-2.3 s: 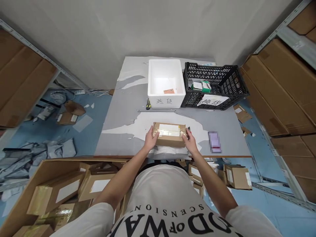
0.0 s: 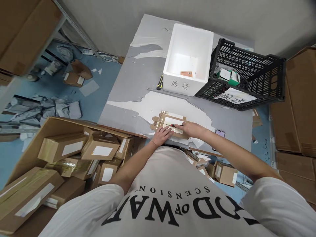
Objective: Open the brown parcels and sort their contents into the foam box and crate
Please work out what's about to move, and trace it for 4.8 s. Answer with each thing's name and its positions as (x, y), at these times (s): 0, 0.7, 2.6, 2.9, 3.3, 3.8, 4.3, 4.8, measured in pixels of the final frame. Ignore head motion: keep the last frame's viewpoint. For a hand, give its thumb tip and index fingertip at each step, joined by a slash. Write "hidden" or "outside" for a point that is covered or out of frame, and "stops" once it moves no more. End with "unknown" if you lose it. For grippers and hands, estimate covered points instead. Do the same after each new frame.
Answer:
small taped brown parcel with white label: (171, 124) (174, 125) (227, 205) (209, 190) hidden hidden hidden hidden
red and black utility knife: (178, 126) (208, 137) (208, 134) (208, 134) (205, 133) stops
left hand: (168, 135)/(174, 133) (167, 135)/(173, 133) (213, 186)/(212, 177) (207, 183)/(208, 174) (188, 140)/(189, 132) (135, 128)/(130, 116) (98, 164)/(92, 156) (26, 232)/(23, 222)
right hand: (186, 130)/(174, 126) (221, 143)/(206, 133) (229, 212)/(233, 211) (229, 203)/(236, 202) (207, 145)/(210, 137) (180, 112)/(182, 101) (136, 124)/(136, 112) (69, 169)/(69, 153)

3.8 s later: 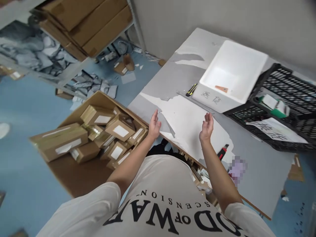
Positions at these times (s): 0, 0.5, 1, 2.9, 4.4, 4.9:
long brown parcel with yellowish tape: (62, 141) (62, 141) (62, 141) (93, 153) (181, 140) (194, 134)
left hand: (159, 122)/(158, 111) (121, 140)/(117, 132) (61, 166)/(60, 158) (40, 193)/(51, 170) (153, 143)/(162, 126) (185, 129)/(185, 121)
right hand: (206, 123)/(210, 113) (161, 119)/(163, 109) (100, 134)/(104, 122) (94, 148)/(97, 135) (205, 159)/(207, 143) (215, 153)/(220, 143)

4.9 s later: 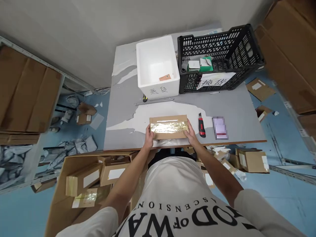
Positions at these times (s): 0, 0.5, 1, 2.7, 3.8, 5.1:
long brown parcel with yellowish tape: (169, 127) (168, 126) (169, 127) (167, 129) (162, 132) (165, 130)
left hand: (152, 132)/(151, 124) (152, 130)/(152, 125) (157, 139)/(157, 133) (154, 143)/(154, 135) (148, 129)/(149, 135) (153, 141)/(154, 138)
right hand: (186, 130)/(187, 119) (187, 129)/(189, 120) (183, 138)/(183, 133) (185, 140)/(186, 132) (182, 128)/(186, 136) (184, 140)/(183, 130)

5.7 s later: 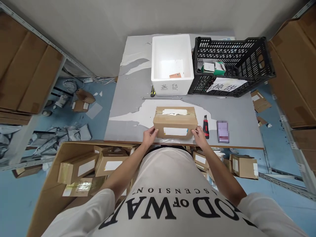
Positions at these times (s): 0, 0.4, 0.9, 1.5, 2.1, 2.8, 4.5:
left hand: (158, 130)/(158, 127) (158, 124)/(159, 124) (162, 127)/(160, 122) (157, 129)/(156, 126) (160, 132)/(161, 129) (159, 121)/(158, 123) (169, 137)/(170, 128)
right hand: (192, 130)/(191, 126) (191, 122)/(189, 125) (190, 123)/(189, 124) (194, 129)/(193, 126) (190, 134)/(189, 131) (189, 122)/(189, 127) unknown

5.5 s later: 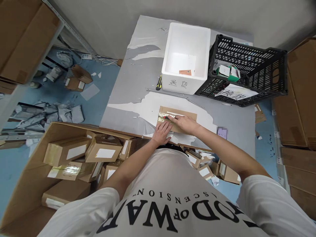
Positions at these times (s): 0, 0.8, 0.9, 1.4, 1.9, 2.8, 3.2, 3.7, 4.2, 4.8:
red and black utility knife: (173, 119) (198, 125) (202, 126) (211, 129) (206, 135) (207, 137) (206, 145) (209, 137) (197, 137) (200, 115)
left hand: (170, 138)/(172, 125) (170, 137)/(172, 125) (170, 136)/(172, 125) (172, 137)/(172, 125) (176, 134)/(175, 113) (175, 134)/(174, 112) (175, 134)/(174, 112) (171, 120)/(168, 106) (163, 110)/(164, 107) (157, 123)/(157, 118)
right hand: (178, 123)/(168, 117) (207, 128)/(193, 124) (210, 129)/(196, 124) (223, 136)/(208, 127) (204, 138)/(206, 129) (207, 143)/(205, 133) (207, 151)/(204, 141) (206, 141)/(205, 139) (195, 138)/(196, 137) (199, 114)/(200, 115)

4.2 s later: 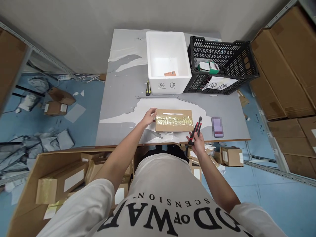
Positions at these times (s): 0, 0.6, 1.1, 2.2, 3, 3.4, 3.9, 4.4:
red and black utility knife: (196, 130) (194, 109) (184, 100) (185, 138) (196, 110) (191, 106) (195, 126) (196, 125)
long brown parcel with yellowish tape: (174, 120) (172, 118) (170, 117) stops
left hand: (158, 112)/(158, 109) (156, 126)/(154, 122) (162, 135)/(159, 133) (164, 101)/(165, 101) (150, 115)/(150, 117) (152, 124)/(150, 124) (170, 132)/(167, 110) (172, 129)/(168, 110)
right hand: (195, 131)/(195, 130) (192, 108)/(193, 109) (181, 101)/(183, 101) (185, 138)/(185, 136) (195, 112)/(195, 111) (189, 107)/(190, 106) (195, 129)/(196, 120) (196, 128)/(196, 119)

